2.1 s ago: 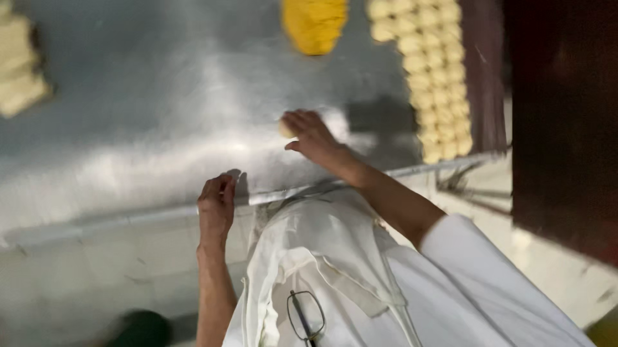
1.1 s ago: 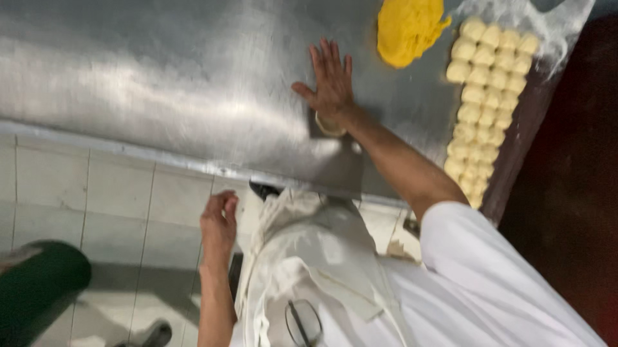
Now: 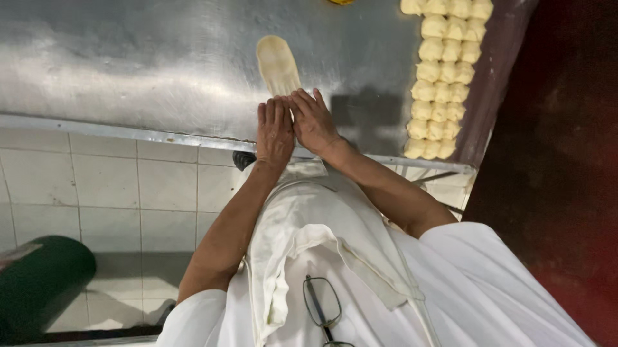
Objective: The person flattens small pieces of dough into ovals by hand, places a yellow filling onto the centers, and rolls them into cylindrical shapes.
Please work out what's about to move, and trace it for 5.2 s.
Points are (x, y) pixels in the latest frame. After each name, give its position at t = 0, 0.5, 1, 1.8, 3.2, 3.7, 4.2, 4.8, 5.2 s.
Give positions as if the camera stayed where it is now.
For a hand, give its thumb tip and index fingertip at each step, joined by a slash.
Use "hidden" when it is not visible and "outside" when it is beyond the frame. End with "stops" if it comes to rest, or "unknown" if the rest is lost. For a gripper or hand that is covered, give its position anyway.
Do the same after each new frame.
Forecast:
small pale dough piece: (278, 69) (287, 91) (262, 111) stops
small lump of yellow filling: hidden hidden hidden (340, 93) (334, 93) (353, 101) (259, 97) (255, 85) (250, 85)
left hand: (288, 124)/(282, 100) (290, 138)/(291, 123) (249, 174)/(247, 166) (328, 121)/(322, 88) (343, 96)/(351, 75) (311, 25)/outside (205, 81)/(193, 61) (245, 95)/(240, 80) (247, 97)/(235, 76)
right hand: (295, 119)/(286, 99) (347, 56)/(351, 40) outside (351, 99)/(351, 82) (349, 94)/(341, 86) (360, 102)/(355, 93) (258, 108)/(259, 91) (251, 94)/(245, 77) (294, 40)/(292, 35)

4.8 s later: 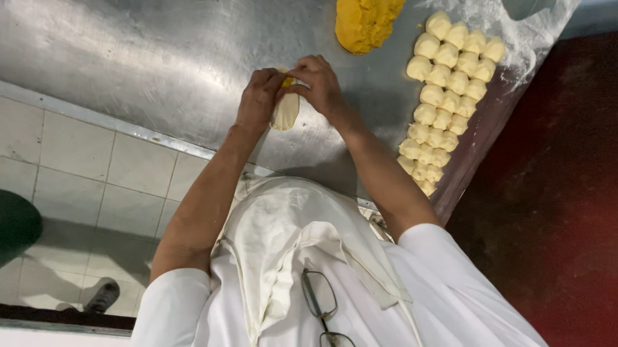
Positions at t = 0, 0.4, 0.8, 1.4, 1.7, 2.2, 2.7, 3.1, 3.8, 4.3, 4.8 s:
small pale dough piece: (286, 104) (286, 104) (286, 104) (286, 104) (286, 104) (286, 104) (286, 104) (286, 104) (297, 112) stops
small lump of yellow filling: (288, 83) (288, 82) (302, 79) (302, 79) (302, 79) (296, 86) (298, 81) (298, 81) (296, 99) (299, 98) (295, 94)
tiny pinch of yellow filling: hidden hidden hidden (380, 49) (309, 79) hidden hidden hidden hidden hidden hidden
left hand: (284, 91)/(284, 75) (288, 94)/(286, 70) (254, 120)/(251, 99) (239, 126)/(239, 113) (241, 125)/(238, 111) (287, 99)/(294, 83) (271, 102)/(267, 83) (280, 108)/(275, 92) (289, 109)/(290, 86) (270, 97)/(270, 94) (289, 103)/(283, 94)
right hand: (287, 91)/(287, 73) (347, 55)/(348, 50) (392, 7)/outside (383, 56)/(382, 48) (314, 80)/(313, 76) (308, 92)/(303, 83) (326, 117)/(310, 96) (304, 99)/(327, 69) (307, 100)/(306, 84) (325, 91)/(326, 89) (301, 102)/(310, 94)

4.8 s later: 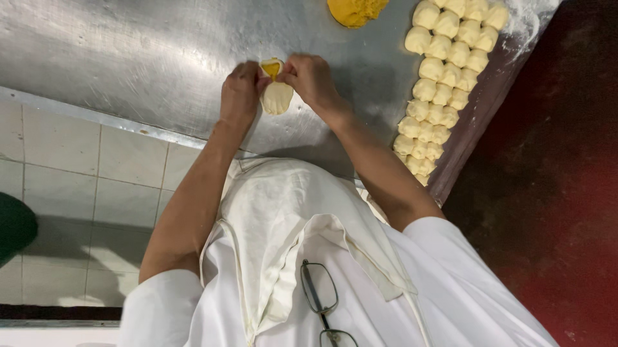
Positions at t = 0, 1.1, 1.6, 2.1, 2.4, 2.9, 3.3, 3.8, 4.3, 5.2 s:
small pale dough piece: (276, 89) (282, 84) (282, 81) (284, 86) (281, 82) (288, 88) (284, 89) (312, 94) (307, 81) (300, 57)
small lump of yellow filling: (272, 68) hidden (284, 77) hidden hidden hidden hidden hidden hidden hidden
left hand: (267, 79)/(260, 69) (274, 81)/(272, 65) (276, 80)/(271, 55) (274, 83)/(272, 65) (276, 88)/(273, 63) (279, 94)/(278, 71) (280, 96)/(279, 73) (295, 106)/(300, 86) (268, 134)/(268, 112) (252, 116)/(243, 97)
right hand: (280, 78)/(289, 68) (284, 84)/(286, 68) (282, 83)/(283, 61) (280, 89)/(281, 68) (282, 90)/(283, 67) (284, 98)/(286, 77) (290, 100)/(288, 77) (321, 102)/(319, 88) (307, 58)/(327, 24) (285, 66)/(294, 26)

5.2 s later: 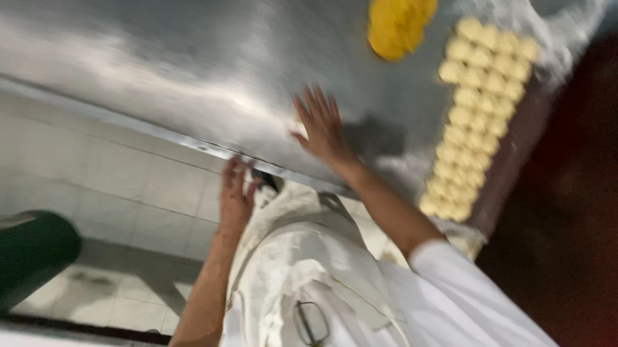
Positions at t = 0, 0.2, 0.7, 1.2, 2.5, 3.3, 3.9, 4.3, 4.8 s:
small pale dough piece: (299, 125) (295, 128) (232, 100) outside outside stops
small pale dough piece: (451, 71) (451, 71) (451, 71) (451, 71) (399, 99) (312, 104) (316, 112) (315, 111) (287, 103)
left hand: (258, 179)/(250, 163) (247, 172)/(246, 161) (183, 102)/(205, 94) outside (198, 169)/(201, 169) (206, 191)/(208, 187) (217, 204)/(218, 201) (235, 185)/(234, 179) (286, 133)/(287, 115)
right hand: (289, 129)/(294, 96) (285, 142)/(285, 119) (198, 110)/(205, 93) (266, 133)/(272, 121) (388, 98)/(405, 91) (305, 80)/(315, 61) (286, 85)/(302, 47) (273, 73)/(291, 32) (297, 91)/(294, 81)

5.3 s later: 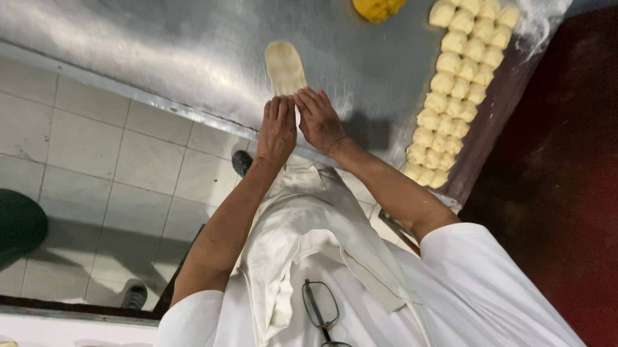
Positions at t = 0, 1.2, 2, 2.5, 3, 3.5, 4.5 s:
small pale dough piece: (285, 70) (293, 79) (306, 86) stops
large mound of yellow filling: (378, 9) (378, 9) outside (358, 62) (351, 50) outside outside
left hand: (291, 120)/(289, 96) (291, 129)/(298, 112) (231, 147)/(231, 136) (322, 55)/(307, 33) (348, 18)/(347, 22) outside (257, 112)/(252, 105)
right hand: (304, 117)/(296, 96) (311, 109)/(308, 94) outside (382, 105)/(394, 88) (391, 38)/(406, 24) (424, 29)/(435, 17) outside

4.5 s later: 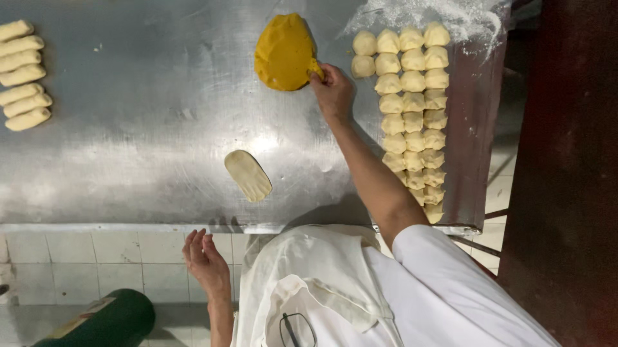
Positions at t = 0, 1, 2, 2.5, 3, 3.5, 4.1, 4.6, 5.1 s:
small lump of yellow filling: (316, 70) (218, 180) (213, 178) (217, 174) (214, 179) (211, 178) (217, 181) (220, 182) hidden
left hand: (205, 238)/(203, 230) (195, 218)/(186, 209) (205, 187)/(183, 174) (216, 176)/(209, 171) (203, 189)/(204, 186) (211, 181)/(196, 168) (209, 178)/(197, 170) (216, 180)/(204, 174) (224, 186)/(213, 177)
right hand: (314, 75)/(320, 68) (224, 176)/(224, 168) (227, 164)/(221, 148) (223, 173)/(224, 162) (230, 170)/(233, 165) (220, 173)/(211, 158) (225, 170)/(216, 155) (228, 174)/(224, 161) (232, 180)/(226, 168)

